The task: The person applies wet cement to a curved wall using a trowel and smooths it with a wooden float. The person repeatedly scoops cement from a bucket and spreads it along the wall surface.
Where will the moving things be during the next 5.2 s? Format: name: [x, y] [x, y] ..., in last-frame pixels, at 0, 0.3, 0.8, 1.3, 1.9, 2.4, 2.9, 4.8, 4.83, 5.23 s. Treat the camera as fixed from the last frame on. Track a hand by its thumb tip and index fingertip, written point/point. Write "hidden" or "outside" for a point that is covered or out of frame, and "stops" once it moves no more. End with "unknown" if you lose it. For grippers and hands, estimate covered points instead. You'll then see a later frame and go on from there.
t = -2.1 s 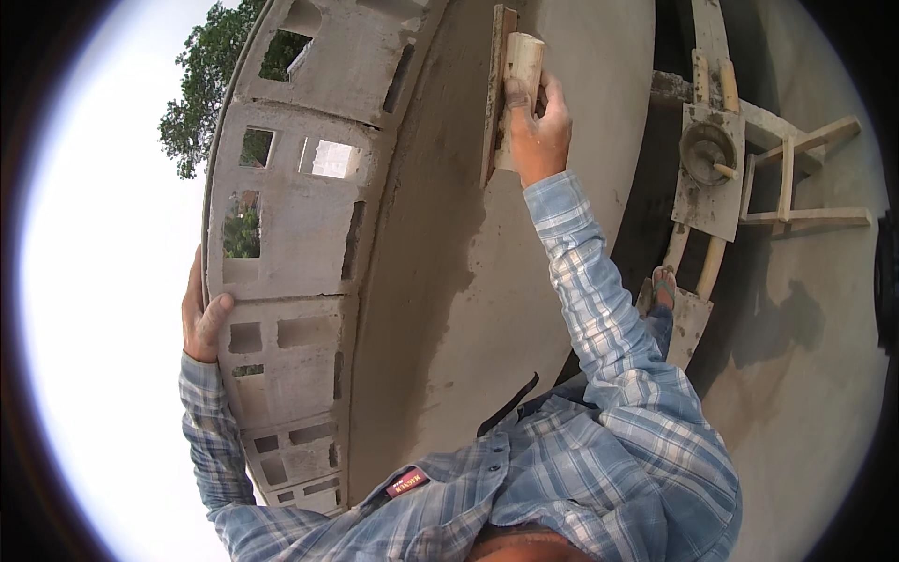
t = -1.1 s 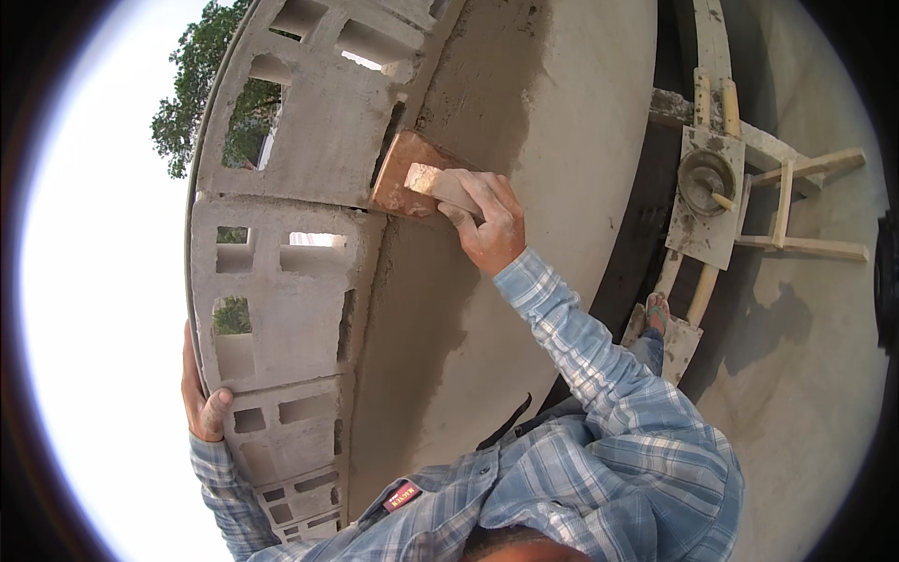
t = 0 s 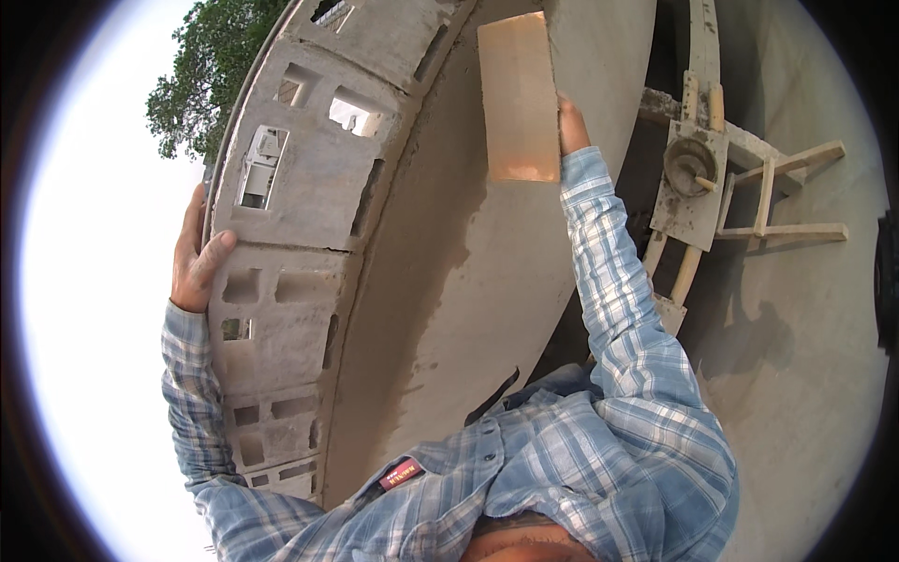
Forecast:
wooden plastering float: [518, 98] [507, 96] [489, 111] [439, 139] [508, 2] [388, 317] [409, 196] [373, 335] [372, 338] [372, 318]
left hand: [229, 234]/[205, 188] [231, 236]/[203, 190] [229, 238]/[201, 193] [230, 247]/[196, 196] [230, 260]/[191, 207] [225, 236]/[196, 186] [219, 224]/[198, 179] stops
right hand: [539, 82]/[519, 79] [527, 76]/[507, 73] [514, 96]/[496, 91] [460, 124]/[448, 118] outside [400, 307]/[399, 276] [428, 177]/[421, 166] [382, 325]/[380, 299] [382, 322]/[381, 296] [386, 307]/[380, 283]

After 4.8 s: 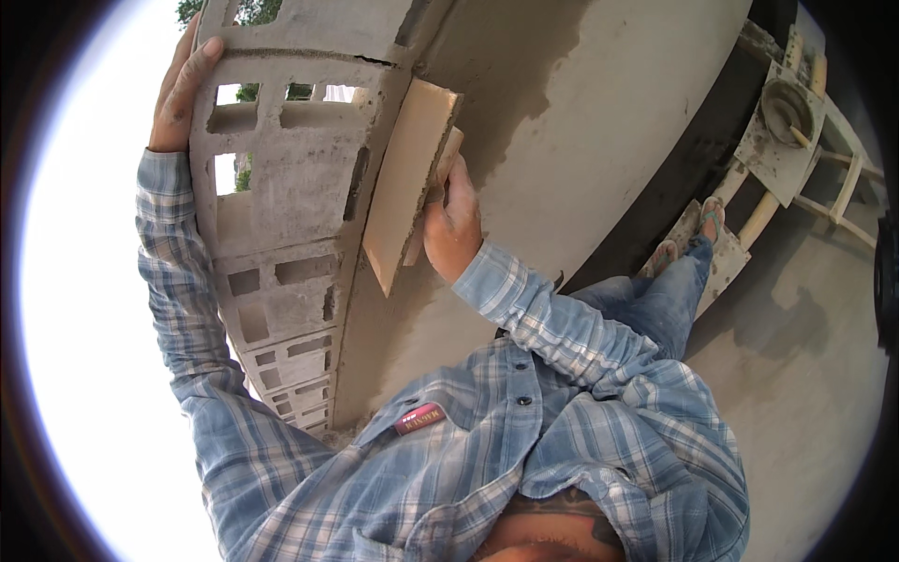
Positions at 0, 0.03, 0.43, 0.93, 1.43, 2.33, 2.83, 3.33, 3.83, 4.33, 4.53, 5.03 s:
wooden plastering float: [412, 183] [409, 186] [412, 160] [421, 148] [440, 116] [437, 114] [540, 21] [512, 52] [450, 101] hidden hidden outside
left hand: [212, 43]/[208, 16] [211, 44]/[207, 17] [211, 50]/[207, 22] [206, 49]/[204, 22] [209, 49]/[205, 23] [213, 52]/[203, 23] [212, 34]/[208, 15] [212, 39]/[210, 24] [226, 64]/[206, 33] [222, 76]/[195, 40] [216, 84]/[197, 47] unknown
right hand: [424, 170]/[426, 140] [425, 165]/[428, 135] [432, 143]/[428, 120] [439, 132]/[433, 110] [459, 102]/[444, 89] [472, 72]/[464, 58] outside [505, 26]/[525, 2] [460, 147]/[464, 108] unknown

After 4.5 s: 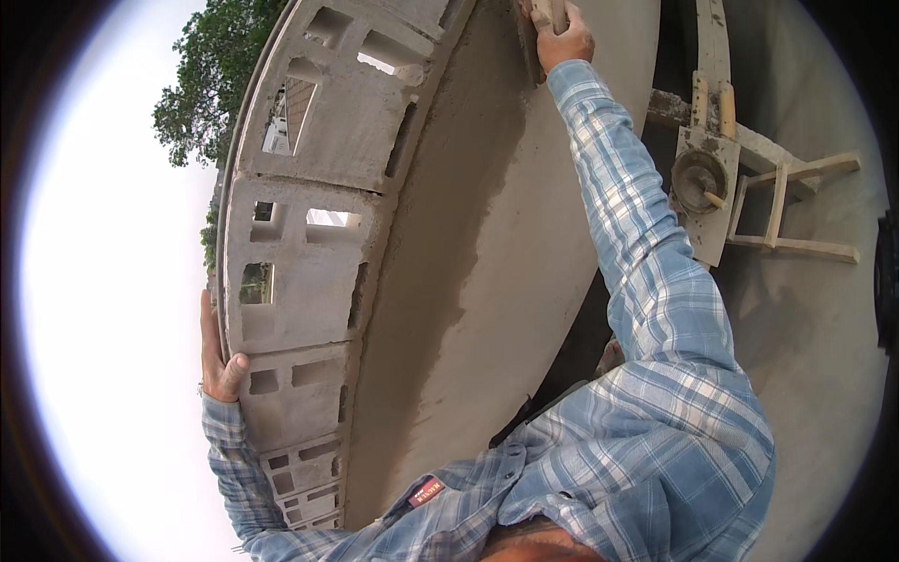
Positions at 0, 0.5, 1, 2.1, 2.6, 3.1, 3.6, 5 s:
wooden plastering float: [537, 31] [466, 129] [460, 97] [414, 226] [525, 34] [534, 46] [475, 286] [776, 419]
left hand: [243, 361]/[201, 287] [202, 187]/[206, 152] [233, 190]/[207, 159] [238, 175]/[207, 154] [241, 173]/[209, 148] [235, 169]/[209, 143] [234, 215]/[178, 172] [610, 263]/[599, 256]
right hand: [541, 15]/[555, 8] [493, 100]/[478, 89] [490, 63]/[474, 62] [448, 179]/[448, 160] outside [518, 22]/[535, 9] [500, 303]/[496, 278] [782, 408]/[782, 414]

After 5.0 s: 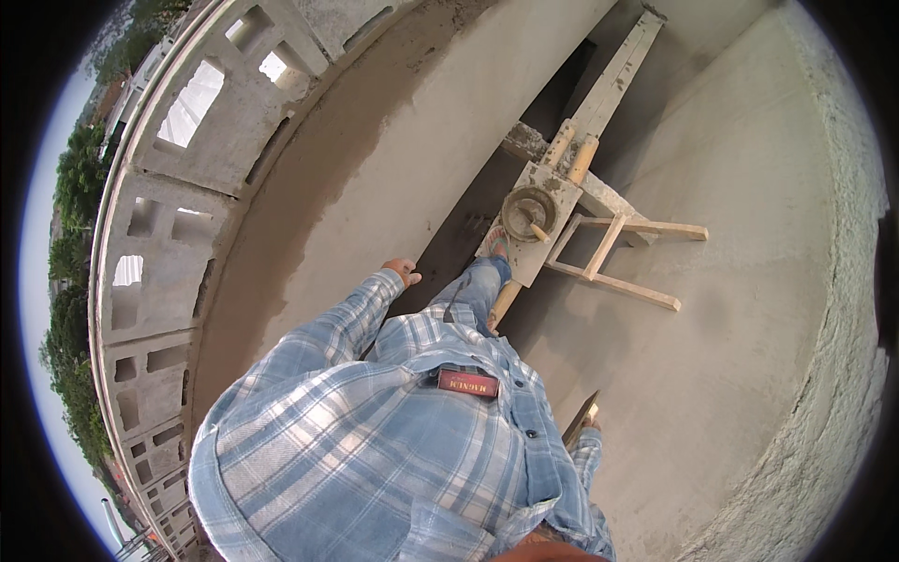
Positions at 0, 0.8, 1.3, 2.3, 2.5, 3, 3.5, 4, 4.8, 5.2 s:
wooden plastering float: [580, 419] [613, 287] outside outside outside stops
pointed metal trowel with wooden handle: [534, 226] [534, 226] [534, 226] [534, 226] [534, 226] [534, 226] [534, 226] [534, 226] [528, 215] [561, 181]
left hand: [418, 273]/[409, 265] [392, 198]/[389, 206] [418, 223]/[414, 223] [447, 309]/[449, 310] [454, 323]/[458, 327] [419, 241]/[410, 257] [499, 251]/[466, 246] [488, 274]/[467, 253] [491, 263]/[475, 249] [540, 47]/[535, 40]
right hand: [584, 410]/[586, 415] [623, 260]/[622, 267] outside unknown

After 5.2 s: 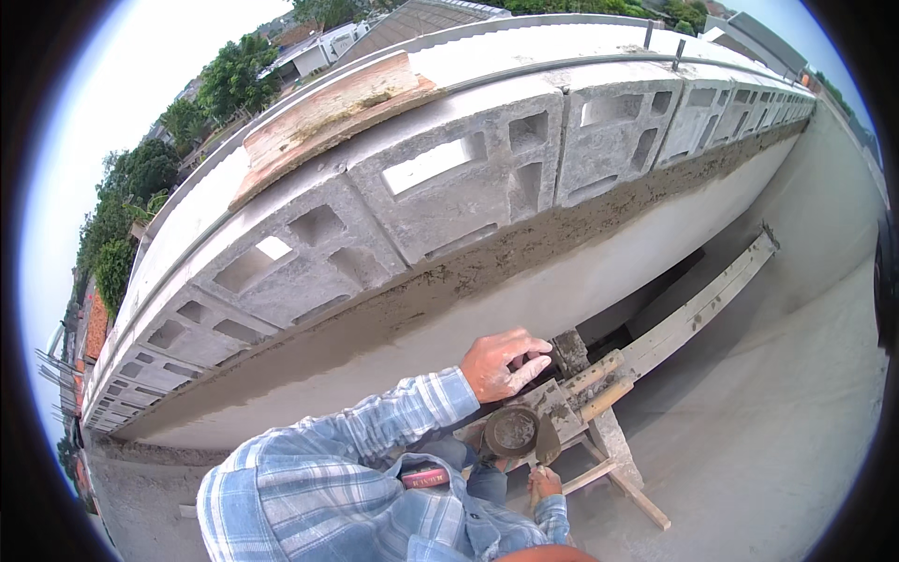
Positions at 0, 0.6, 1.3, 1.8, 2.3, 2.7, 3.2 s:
wooden plastering float: [333, 124] [353, 106] [555, 230] [598, 322] [599, 426] [607, 465] [318, 101]
pointed metal trowel with wooden handle: [546, 447] [586, 437] [621, 442] [729, 438] [716, 436] [762, 336] [663, 446]
left hand: [541, 367]/[543, 355] [292, 113]/[289, 77] [449, 250]/[481, 212] [520, 283]/[576, 273] [575, 361]/[626, 359] [575, 427]/[622, 443] [256, 138]/[249, 112]
right hand: [532, 474]/[531, 471] [569, 471]/[569, 463] [590, 485]/[594, 472] [679, 492]/[681, 478] [725, 504]/[744, 495] [762, 434]/[782, 413] [638, 491]/[642, 485]

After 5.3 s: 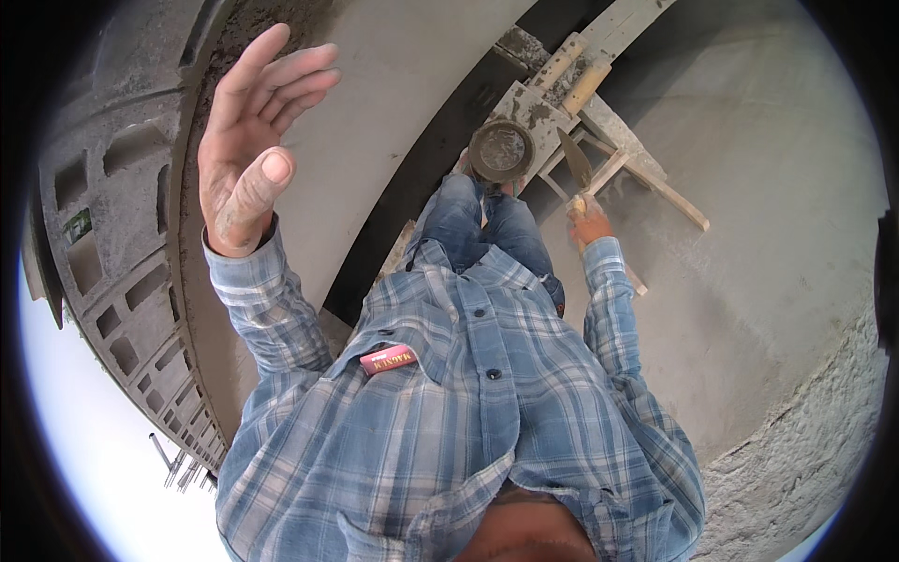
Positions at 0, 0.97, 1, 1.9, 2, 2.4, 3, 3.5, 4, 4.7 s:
pointed metal trowel with wooden handle: [577, 169] [519, 165] [525, 157] [454, 175] [456, 169] [534, 151] [631, 261] [620, 325] [684, 272] [768, 54]
round cement bucket: [501, 150] [501, 150] [501, 150] [501, 150] [501, 150] [531, 162] [590, 244] [588, 257] [646, 205] [719, 45]
left hand: [304, 175]/[265, 57] [463, 250]/[449, 232] [462, 244]/[448, 228] [458, 228]/[449, 222] [456, 228]/[448, 222] [430, 231]/[425, 216] [469, 10]/outside outside outside [464, 4]/outside
right hand: [570, 211]/[580, 200] [522, 190]/[528, 182] [525, 188]/[531, 181] [470, 208]/[471, 196] [470, 207]/[471, 197] [526, 190]/[529, 185] [596, 257]/[593, 258] [613, 294]/[602, 290] [680, 245]/[669, 243] [747, 57]/[748, 62]

